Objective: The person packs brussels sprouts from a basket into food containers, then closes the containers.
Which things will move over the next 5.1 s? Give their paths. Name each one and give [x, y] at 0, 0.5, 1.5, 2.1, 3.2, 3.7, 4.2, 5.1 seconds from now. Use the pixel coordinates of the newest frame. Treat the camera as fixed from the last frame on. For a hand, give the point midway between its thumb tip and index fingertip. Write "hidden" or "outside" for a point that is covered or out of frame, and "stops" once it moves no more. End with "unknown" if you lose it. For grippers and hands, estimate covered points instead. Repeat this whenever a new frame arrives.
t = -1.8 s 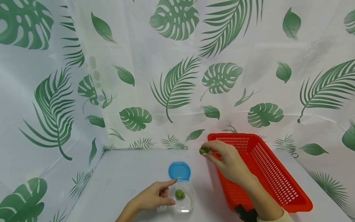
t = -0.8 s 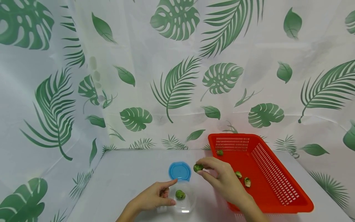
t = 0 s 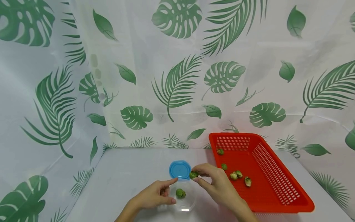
round green brussels sprout: [194, 175] [191, 180] [181, 191] [178, 194] [176, 197] stops
right hand: [198, 175] [195, 180] [184, 192] [183, 195] [180, 198] stops

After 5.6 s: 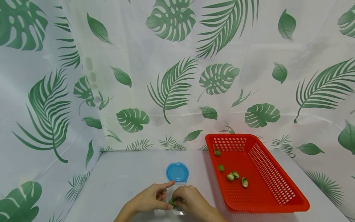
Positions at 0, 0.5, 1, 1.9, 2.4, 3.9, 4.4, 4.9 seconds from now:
right hand: [179, 200] [178, 197] [182, 191] [195, 178] [210, 168] [243, 159] [245, 162] [247, 168]

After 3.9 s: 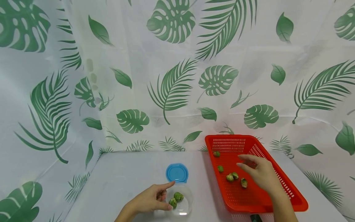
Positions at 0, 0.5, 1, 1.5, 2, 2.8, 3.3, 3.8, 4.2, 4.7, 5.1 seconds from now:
pale-stemmed oblong brussels sprout: [244, 183] [244, 183] [244, 183] [244, 183] [244, 183] [245, 190] [246, 193] [245, 193] [244, 192] [244, 190] [244, 183]
right hand: [242, 160] [244, 162] [247, 168] [247, 176] [246, 182] [247, 189] [246, 191] [246, 191] [246, 190] [246, 188] [246, 183]

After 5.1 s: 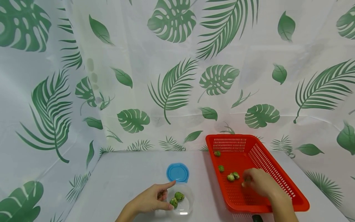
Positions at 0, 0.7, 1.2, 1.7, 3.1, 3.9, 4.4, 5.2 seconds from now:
pale-stemmed oblong brussels sprout: [245, 183] [243, 171] [237, 164] [225, 163] [201, 174] [193, 180] [188, 184] [183, 190]
right hand: [247, 182] [245, 173] [239, 165] [230, 164] [206, 176] [198, 182] [193, 186] [189, 191]

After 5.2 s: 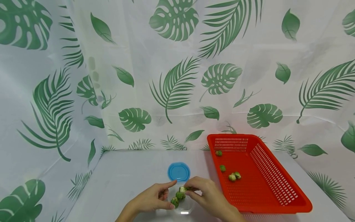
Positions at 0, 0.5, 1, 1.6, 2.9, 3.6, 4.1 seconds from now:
pale-stemmed oblong brussels sprout: [184, 189] [181, 195] [180, 198] [180, 200] [179, 206] stops
right hand: [190, 191] [187, 195] [184, 198] [184, 200] [184, 204] stops

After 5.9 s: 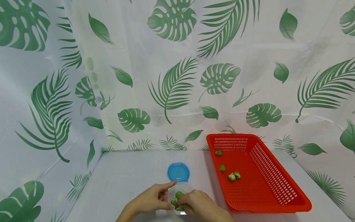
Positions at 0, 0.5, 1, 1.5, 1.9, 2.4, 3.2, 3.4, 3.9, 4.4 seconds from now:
right hand: [184, 207] [185, 206] [185, 202] [188, 194] [191, 191] [196, 185] [219, 166] [223, 162] [227, 153] [225, 145]

